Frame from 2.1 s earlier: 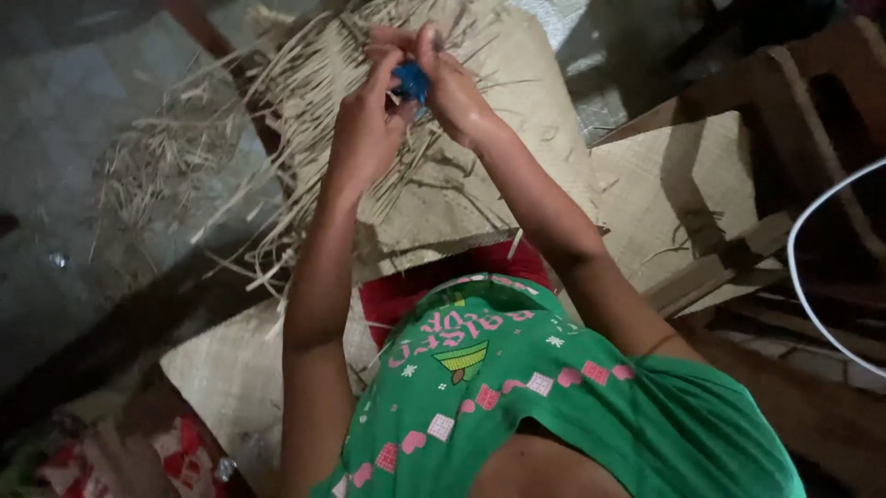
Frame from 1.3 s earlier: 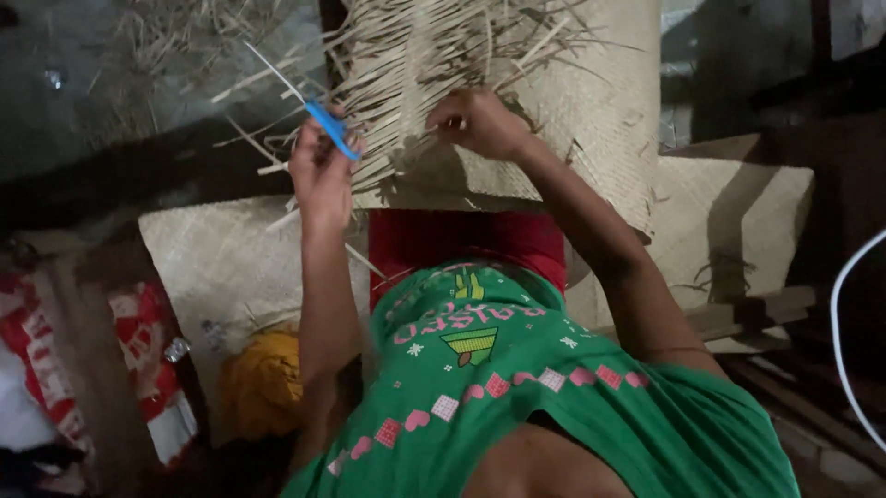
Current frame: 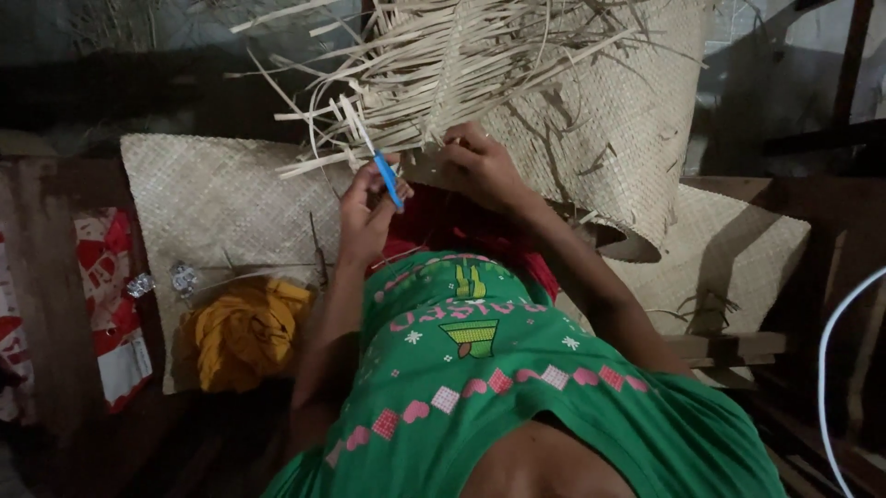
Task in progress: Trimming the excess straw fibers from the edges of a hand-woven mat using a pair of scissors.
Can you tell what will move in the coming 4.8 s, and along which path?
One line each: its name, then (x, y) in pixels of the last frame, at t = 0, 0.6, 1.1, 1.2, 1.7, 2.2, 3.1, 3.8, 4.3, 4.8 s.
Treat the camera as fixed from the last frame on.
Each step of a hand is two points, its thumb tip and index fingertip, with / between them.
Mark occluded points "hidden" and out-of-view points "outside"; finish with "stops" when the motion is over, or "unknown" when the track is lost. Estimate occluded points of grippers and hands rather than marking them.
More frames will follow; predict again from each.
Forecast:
blue-handled scissors: (377, 156) (398, 143) (390, 148) (388, 147) (396, 151) (405, 153) (401, 152) (378, 146) (406, 120) (407, 121)
woven straw mat with loose fringe: (533, 90) (532, 100) (534, 101) (535, 101) (537, 100) (539, 101) (535, 102) (535, 103) (539, 109) (539, 109)
left hand: (399, 187)/(392, 158) (394, 186)/(386, 142) (359, 150)/(369, 129) (358, 147)/(368, 127) (368, 153)/(378, 133) (369, 163)/(379, 138) (368, 166)/(378, 140) (373, 172)/(378, 144) (417, 146)/(413, 120) (426, 149)/(416, 124)
right hand: (439, 162)/(439, 158) (441, 155)/(446, 148) (443, 150)/(448, 149) (440, 149)/(448, 153) (444, 145)/(447, 151) (442, 146)/(444, 153) (438, 148)/(442, 153) (450, 168)/(447, 166) (721, 249)/(713, 230) (844, 311)/(875, 304)

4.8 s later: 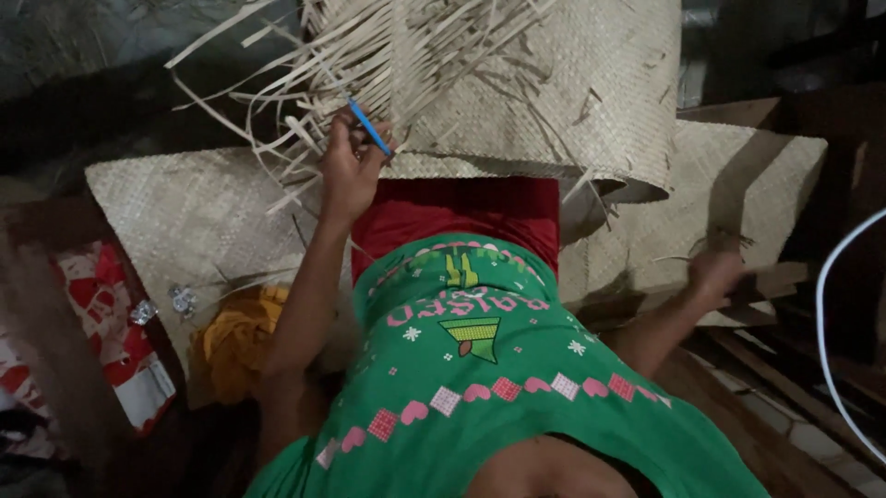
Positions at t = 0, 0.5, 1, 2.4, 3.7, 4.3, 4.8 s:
blue-handled scissors: (357, 112) (328, 112) (340, 140) (319, 135) (400, 113) (411, 100) (412, 93)
left hand: (384, 139)/(368, 112) (362, 139)/(354, 112) (376, 166)/(355, 132) (346, 165)/(313, 124) (359, 108)/(391, 71) (368, 102)/(409, 54) (365, 90)/(413, 48)
right hand: (862, 241)/outside (475, 131)/(468, 128) (413, 137)/(410, 134) (474, 138)/(477, 135) (467, 133)/(472, 125) (463, 129)/(460, 131) (448, 131)/(454, 123)

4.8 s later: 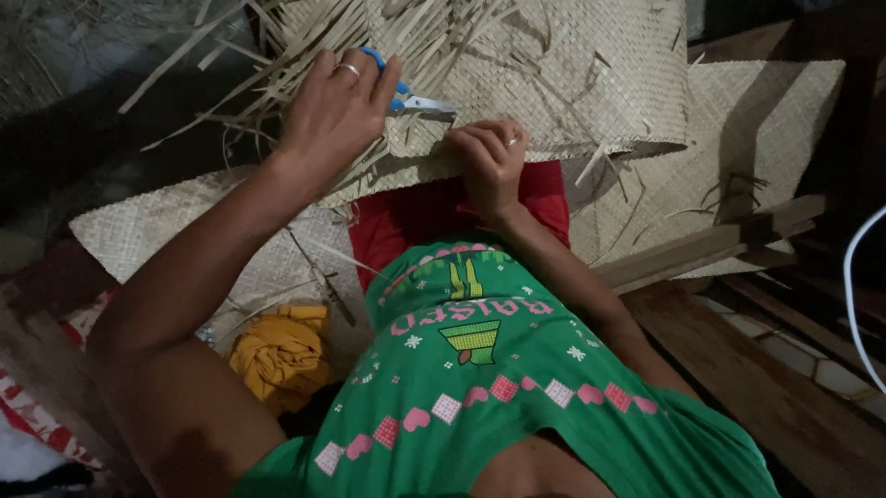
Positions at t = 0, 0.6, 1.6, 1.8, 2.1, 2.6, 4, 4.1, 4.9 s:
blue-handled scissors: (404, 101) (498, 79) (414, 78) (413, 91) (422, 96) (423, 90) (428, 92) (426, 92) (453, 43)
woven straw mat with loose fringe: (490, 64) (491, 55) (496, 57) (495, 56) (496, 55) (511, 40) stops
left hand: (353, 107)/(398, 53) (463, 104)/(499, 59) (366, 54)/(400, 41) (370, 73)/(403, 41) (383, 76)/(414, 44) (381, 78)/(408, 47) (367, 85)/(391, 63) (376, 78)/(396, 61) (461, 84)/(469, 50)
right hand: (450, 136)/(457, 129) (446, 146)/(449, 135) (485, 138)/(487, 137) (469, 139)/(478, 143) (459, 135)/(459, 135) (463, 130)/(468, 127) (483, 115)/(486, 108) (491, 111)/(491, 108) (676, 192)/(695, 185)

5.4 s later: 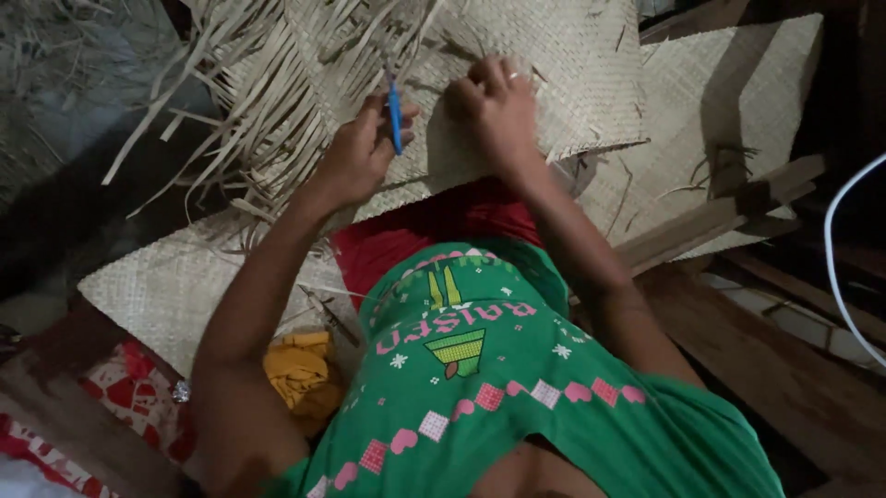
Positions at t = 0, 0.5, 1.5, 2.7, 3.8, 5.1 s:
blue-handled scissors: (393, 94) (368, 61) (430, 39) (414, 110) (419, 101) (418, 101)
woven straw mat with loose fringe: (432, 83) (439, 84) (448, 77) stops
left hand: (402, 135)/(407, 102) (399, 87)/(386, 53) (433, 78)/(417, 21) (391, 122)/(377, 97) (394, 134)/(379, 103) (396, 135)/(376, 99)
right hand: (456, 101)/(457, 80) (482, 99)/(485, 78) (467, 85)/(477, 96) (458, 66)/(451, 57) (453, 54)/(448, 60) (467, 56)/(449, 61)

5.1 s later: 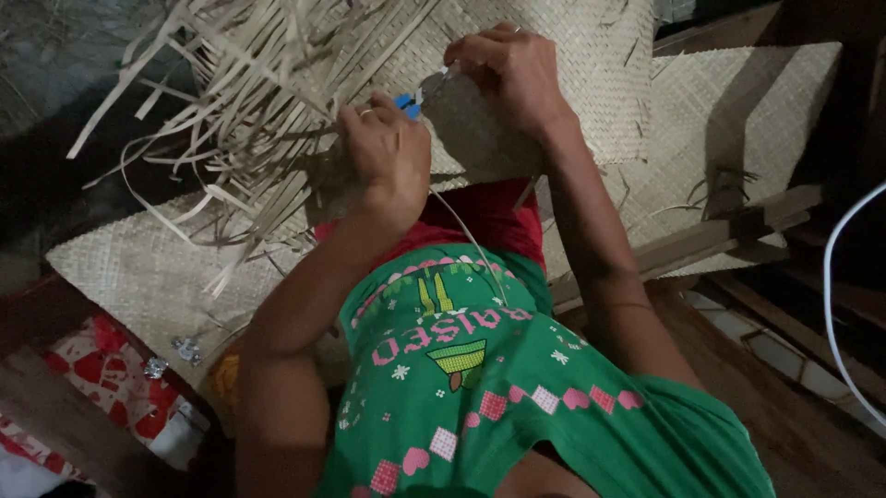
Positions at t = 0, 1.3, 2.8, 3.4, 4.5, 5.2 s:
blue-handled scissors: (417, 98) (428, 55) (413, 22) (407, 6) (393, 64) (406, 54)
woven straw mat with loose fringe: (448, 77) (444, 75) (440, 72) (440, 67) (447, 69) (456, 62)
left hand: (391, 133)/(372, 92) (417, 94)/(413, 43) (412, 70)/(416, 23) (411, 51)/(415, 18) (378, 125)/(355, 39) (382, 111)/(369, 89)
right hand: (472, 56)/(452, 60) (675, 102)/(655, 111) (470, 42)/(459, 31) (451, 61)/(447, 21) (460, 15)/(454, 23) (449, 11)/(454, 10)

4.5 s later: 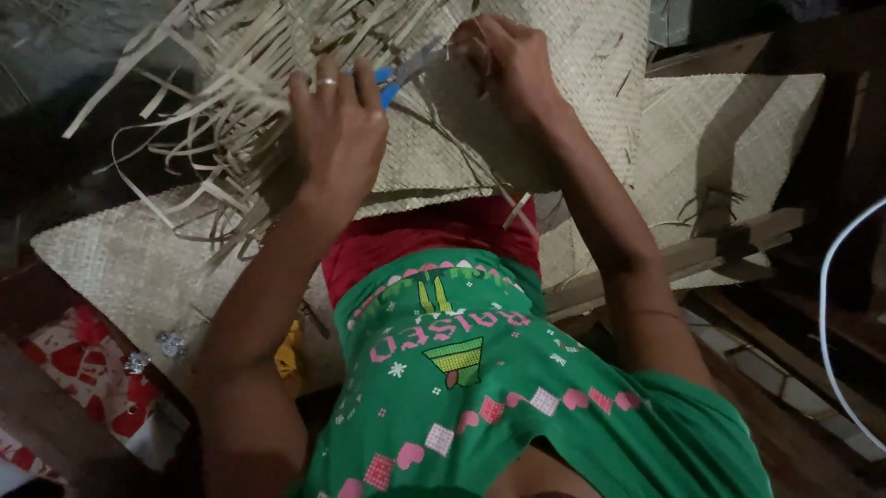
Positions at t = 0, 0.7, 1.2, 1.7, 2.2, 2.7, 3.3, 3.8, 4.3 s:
blue-handled scissors: (393, 79) (406, 70) (410, 61) (410, 64) (411, 60) (411, 61) (404, 64) (414, 61) (415, 62)
left hand: (375, 137)/(357, 53) (380, 123)/(369, 101) (384, 117)/(374, 74) (382, 121)/(380, 92) (387, 123)/(375, 45) (380, 110)/(378, 84) (374, 123)/(358, 56) (388, 117)/(372, 46) (372, 113)/(381, 75)

